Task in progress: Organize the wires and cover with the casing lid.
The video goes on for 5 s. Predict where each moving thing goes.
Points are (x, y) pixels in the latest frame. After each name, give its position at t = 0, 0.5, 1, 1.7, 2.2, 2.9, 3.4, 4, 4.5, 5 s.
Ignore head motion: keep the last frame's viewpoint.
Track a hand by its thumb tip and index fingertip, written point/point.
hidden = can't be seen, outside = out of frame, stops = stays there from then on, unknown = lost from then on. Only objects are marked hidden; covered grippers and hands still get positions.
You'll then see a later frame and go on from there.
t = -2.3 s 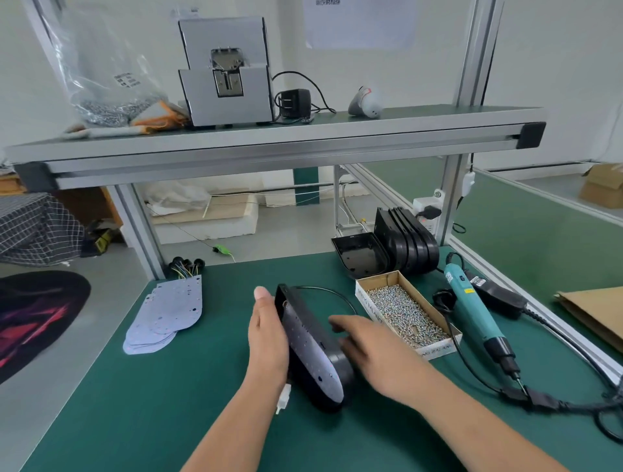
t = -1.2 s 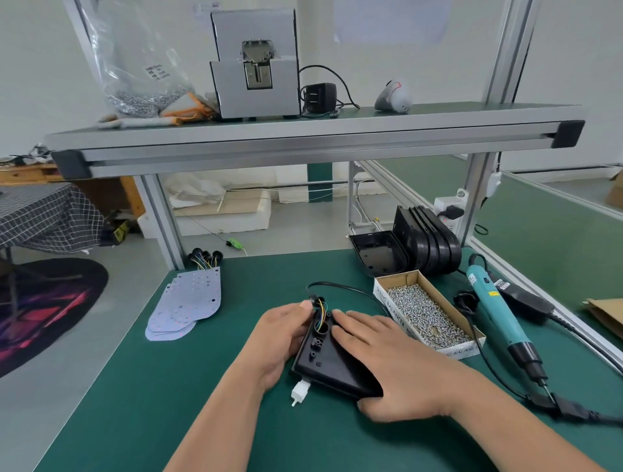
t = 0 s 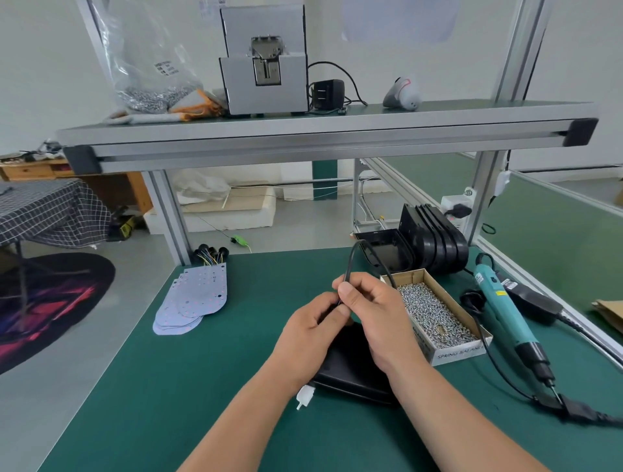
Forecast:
black casing with fitted circuit board and cable: (352, 364) (352, 365) (351, 363) (355, 357) (344, 345) (341, 347) (339, 352) (344, 357) (341, 354) (343, 320)
left hand: (346, 303)/(353, 307) (334, 331)/(352, 318) (326, 333)/(346, 328) (347, 391)/(320, 302) (339, 366)/(306, 296) (344, 366)/(312, 299) (345, 373)/(324, 311) (318, 322)/(318, 306) (316, 321)/(320, 307) (302, 316)/(303, 309)
right hand: (340, 287)/(335, 287) (347, 289)/(343, 297) (351, 286)/(345, 294) (361, 281)/(364, 268) (333, 323)/(329, 304) (327, 315)/(324, 311) (321, 321)/(313, 312) (328, 328)/(321, 317) (329, 336)/(321, 295) (350, 336)/(341, 309)

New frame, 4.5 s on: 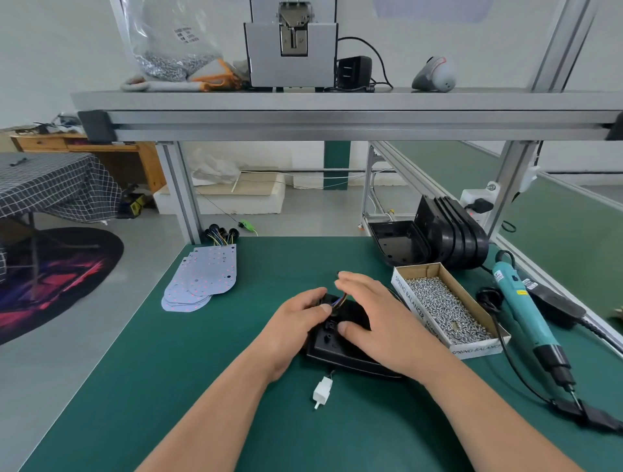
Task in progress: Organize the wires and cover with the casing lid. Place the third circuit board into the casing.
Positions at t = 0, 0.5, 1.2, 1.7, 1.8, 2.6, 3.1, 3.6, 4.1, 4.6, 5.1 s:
black casing with fitted circuit board and cable: (350, 343) (354, 309) (366, 302) (381, 292) (395, 286) outside outside outside outside outside hidden
left hand: (328, 308)/(331, 294) (313, 302)/(314, 295) (320, 313)/(329, 317) (311, 291)/(324, 304) (298, 285)/(320, 297) (305, 287)/(325, 303) (305, 286)/(324, 304) (305, 288)/(325, 303) (307, 289)/(326, 305) (312, 294)/(329, 307) (317, 293)/(334, 306)
right hand: (340, 324)/(334, 282) (363, 325)/(353, 298) (388, 282)/(373, 278) (404, 267)/(413, 292) (415, 262)/(423, 285) outside outside outside outside (515, 277)/(508, 281) (391, 257)/(397, 262)

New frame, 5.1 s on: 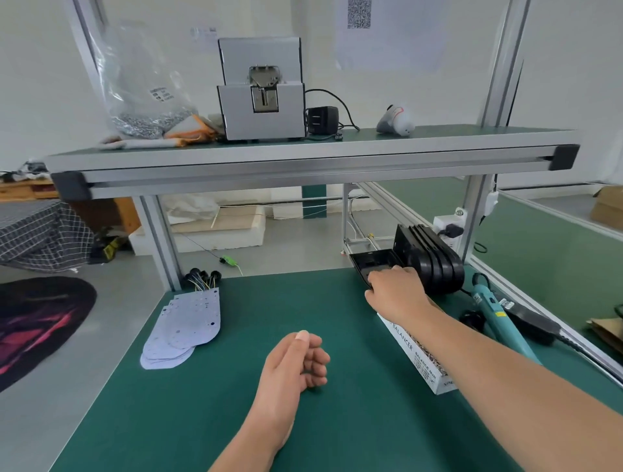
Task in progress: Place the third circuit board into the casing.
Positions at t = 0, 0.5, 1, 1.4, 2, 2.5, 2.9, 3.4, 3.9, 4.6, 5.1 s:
black plastic casing shell: (375, 265) (348, 274) (356, 344) (352, 374) (346, 378) (348, 378) (349, 377) (353, 397) stops
white LED circuit board with cable: (194, 318) (194, 318) (194, 318) (194, 318) (194, 318) (159, 310) (157, 278) (279, 375) (324, 371) (273, 368) (287, 374)
left hand: (305, 336)/(322, 347) (304, 335)/(322, 345) (303, 341)/(317, 349) (226, 324)/(230, 320) (195, 343)/(160, 344) (148, 346)/(149, 338) (156, 320)/(150, 305) (249, 343)/(264, 324) (288, 338)/(294, 338) (256, 322)/(261, 325) (256, 328)/(255, 334)
right hand: (375, 288)/(380, 293) (351, 294)/(349, 301) (332, 385)/(329, 378) (348, 465)/(342, 450) (337, 460)/(339, 451) (321, 450)/(327, 433) (323, 443)/(328, 420) (366, 342)/(349, 320) (350, 381)/(333, 358) (323, 319)/(309, 307) (240, 307)/(223, 284)

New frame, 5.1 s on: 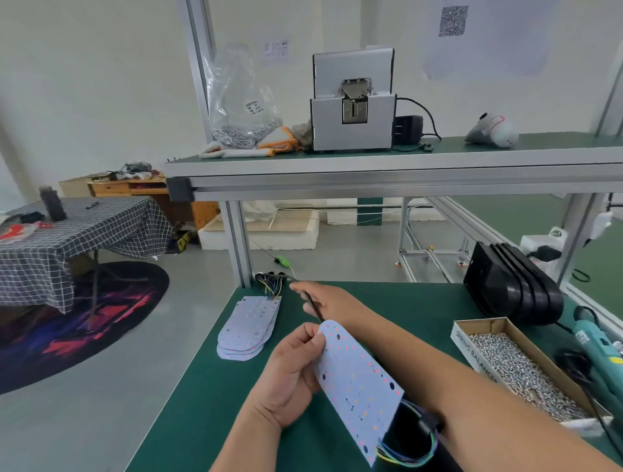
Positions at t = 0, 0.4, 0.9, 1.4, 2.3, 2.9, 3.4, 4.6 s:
black plastic casing shell: (421, 440) (421, 440) (421, 440) (421, 440) (421, 440) (421, 440) (421, 440) (456, 421)
white LED circuit board with cable: (356, 387) (350, 376) (338, 350) (321, 312) (380, 322) (387, 334) (390, 347) (404, 339)
left hand: (330, 336)/(328, 342) (322, 332)/(325, 334) (306, 328)/(312, 324) (292, 326)/(291, 330) (352, 345)/(356, 325) (361, 358)/(342, 332) (358, 361)/(367, 342) (374, 350)/(370, 326)
right hand: (309, 312)/(294, 287) (306, 300)/(291, 271) (364, 283)/(363, 281) (428, 295)/(426, 292) (442, 310)/(433, 319) (428, 342)/(431, 340) (431, 344)/(448, 354) (426, 353)/(424, 344)

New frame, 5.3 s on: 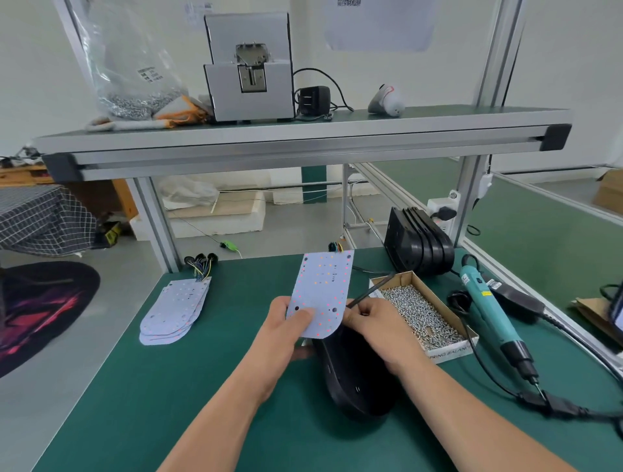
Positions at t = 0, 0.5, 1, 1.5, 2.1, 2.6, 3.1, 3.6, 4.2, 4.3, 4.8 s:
black plastic casing shell: (357, 365) (343, 365) (341, 354) (357, 328) (345, 356) (344, 335) (342, 350) (345, 338) (315, 323) (305, 320) (306, 311)
white LED circuit board with cable: (320, 294) (333, 294) (333, 298) (359, 274) (334, 300) (345, 285) (338, 297) (353, 290) (351, 302) (347, 312) (350, 321)
left hand: (309, 313)/(308, 306) (296, 289)/(320, 292) (289, 326)/(313, 300) (276, 299)/(274, 322) (296, 340)/(301, 337) (279, 309)/(285, 312) (289, 319)/(277, 309) (300, 326)/(303, 332) (283, 333)/(302, 303) (278, 333)/(293, 297) (252, 323)/(263, 302)
right hand: (331, 305)/(348, 326) (346, 306)/(331, 301) (348, 306)/(333, 302) (366, 289)/(350, 291) (348, 306)/(334, 308) (356, 299)/(340, 300) (352, 304)/(338, 307) (366, 295)/(352, 295) (367, 304)/(354, 301) (370, 314)/(356, 301) (349, 290)/(346, 286)

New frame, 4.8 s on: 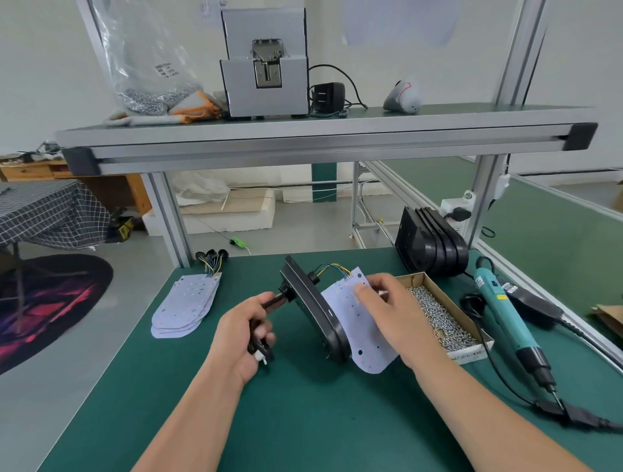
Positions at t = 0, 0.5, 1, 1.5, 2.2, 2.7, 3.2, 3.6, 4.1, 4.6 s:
black plastic casing shell: (315, 309) (311, 322) (299, 329) (304, 320) (305, 319) (306, 317) stops
white LED circuit board with cable: (360, 321) (369, 356) (382, 325) (365, 320) (359, 365) (359, 364) (360, 363) (361, 363) (357, 359) (354, 356)
left hand: (262, 320)/(273, 299) (263, 324)/(275, 301) (257, 287)/(283, 294) (276, 294)/(290, 292) (281, 303)/(285, 289) (287, 304)/(290, 284) (280, 299)/(282, 283) (288, 303)/(287, 278) stops
right hand: (360, 290)/(357, 286) (310, 295)/(312, 264) (298, 306)/(295, 292) (296, 289)/(290, 285) (291, 288)/(283, 280) (294, 288)/(291, 288) (294, 283)/(288, 274) (294, 282)/(295, 288) (297, 283)/(293, 273) (289, 281)/(290, 272)

